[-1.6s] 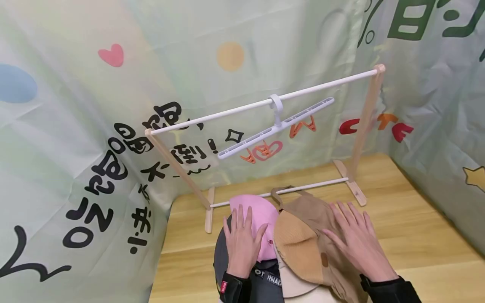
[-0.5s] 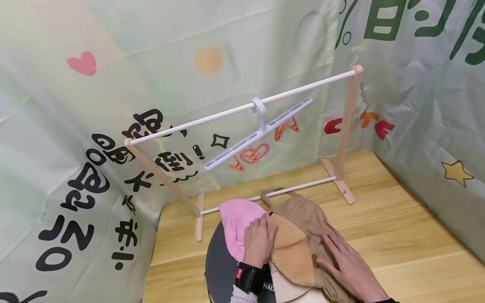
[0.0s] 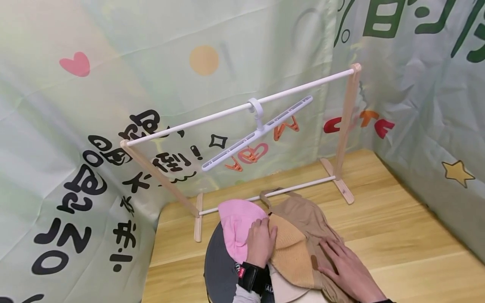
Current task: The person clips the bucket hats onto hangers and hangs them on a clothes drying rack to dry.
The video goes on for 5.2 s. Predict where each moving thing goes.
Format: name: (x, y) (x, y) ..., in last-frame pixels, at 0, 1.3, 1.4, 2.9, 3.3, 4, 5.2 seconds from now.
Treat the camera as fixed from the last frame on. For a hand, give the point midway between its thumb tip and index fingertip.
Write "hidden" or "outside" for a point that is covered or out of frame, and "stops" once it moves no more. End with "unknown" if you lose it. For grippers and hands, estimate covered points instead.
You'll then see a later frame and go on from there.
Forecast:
tan sun hat with ribbed orange brim: (300, 240) (301, 238) (301, 239) (311, 224) (319, 219) (327, 212) (335, 195)
left hand: (276, 224) (282, 218) (282, 218) (288, 199) (294, 194) (301, 187) (313, 172)
right hand: (324, 257) (311, 274) (313, 273) (341, 236) (350, 231) (361, 226) (368, 213)

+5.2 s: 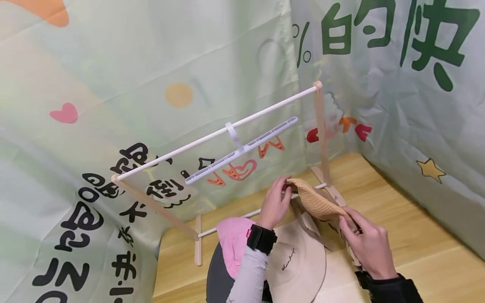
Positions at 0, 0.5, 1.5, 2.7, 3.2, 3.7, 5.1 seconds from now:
tan sun hat with ribbed orange brim: (318, 202) (315, 197) (313, 188) stops
left hand: (296, 182) (290, 173) (284, 155) (288, 145) (286, 149) (288, 148) (294, 140)
right hand: (348, 216) (343, 209) (341, 204) stops

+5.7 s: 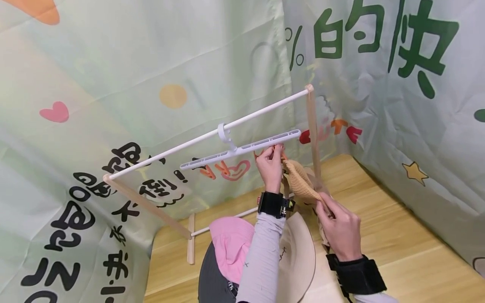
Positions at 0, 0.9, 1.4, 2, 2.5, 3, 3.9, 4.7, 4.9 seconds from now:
tan sun hat with ribbed orange brim: (302, 183) (297, 183) (297, 185) (296, 193) (294, 197) (287, 198) (277, 198) (280, 210) (280, 210)
cream hat with script lettering: (294, 258) (294, 258) (294, 258) (294, 258) (294, 258) (294, 258) (294, 258) (294, 258) (280, 260)
left hand: (286, 144) (286, 146) (284, 148) (283, 163) (277, 173) (265, 174) (263, 206) (270, 225) (270, 228)
right hand: (324, 200) (320, 203) (322, 203) (323, 207) (321, 211) (315, 215) (300, 222) (278, 250) (276, 255)

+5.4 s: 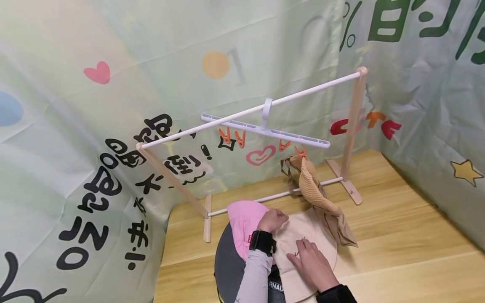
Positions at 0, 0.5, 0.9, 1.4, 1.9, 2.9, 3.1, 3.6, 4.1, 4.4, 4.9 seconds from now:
cream hat with script lettering: (297, 245) (299, 243) (301, 239) (301, 239) (303, 237) (301, 218) (300, 213) (300, 207) (299, 202) (299, 199) (298, 193)
left hand: (292, 219) (286, 224) (284, 224) (285, 224) (283, 223) (288, 202) (289, 201) (291, 194) (290, 188) (289, 183) (289, 175)
right hand: (298, 250) (293, 252) (290, 260) (296, 257) (298, 250) (311, 234) (312, 232) (316, 224) (317, 217) (318, 212) (317, 206)

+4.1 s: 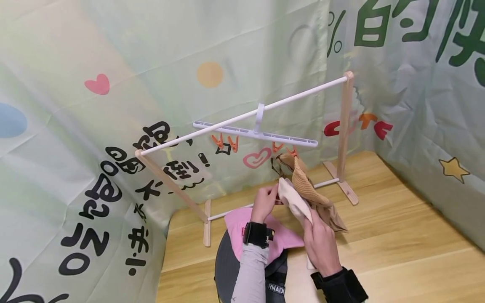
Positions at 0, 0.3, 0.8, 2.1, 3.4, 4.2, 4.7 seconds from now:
cream hat with script lettering: (296, 204) (295, 200) (295, 194) (298, 191) (301, 187) stops
lavender hanger with orange clips: (256, 135) (256, 135) (256, 135) (258, 136) (265, 135) stops
left hand: (286, 190) (284, 185) (284, 177) (287, 147) (292, 150) (296, 149) (296, 150)
right hand: (311, 217) (312, 212) (311, 206) (313, 201) (315, 193) (323, 194) (324, 195)

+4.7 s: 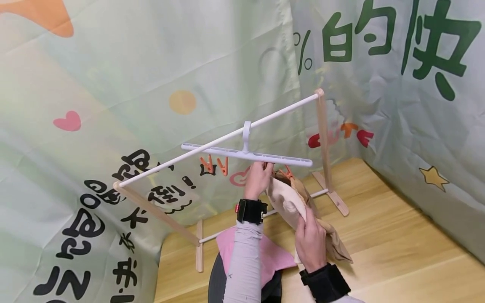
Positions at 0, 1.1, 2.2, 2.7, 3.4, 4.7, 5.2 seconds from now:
cream hat with script lettering: (288, 204) (287, 198) (288, 201) (285, 200) (281, 196) stops
left hand: (277, 166) (275, 169) (276, 166) (267, 170) (261, 195) (264, 250) (272, 272)
right hand: (307, 211) (308, 208) (309, 214) (308, 210) (280, 229) (274, 266) (272, 266)

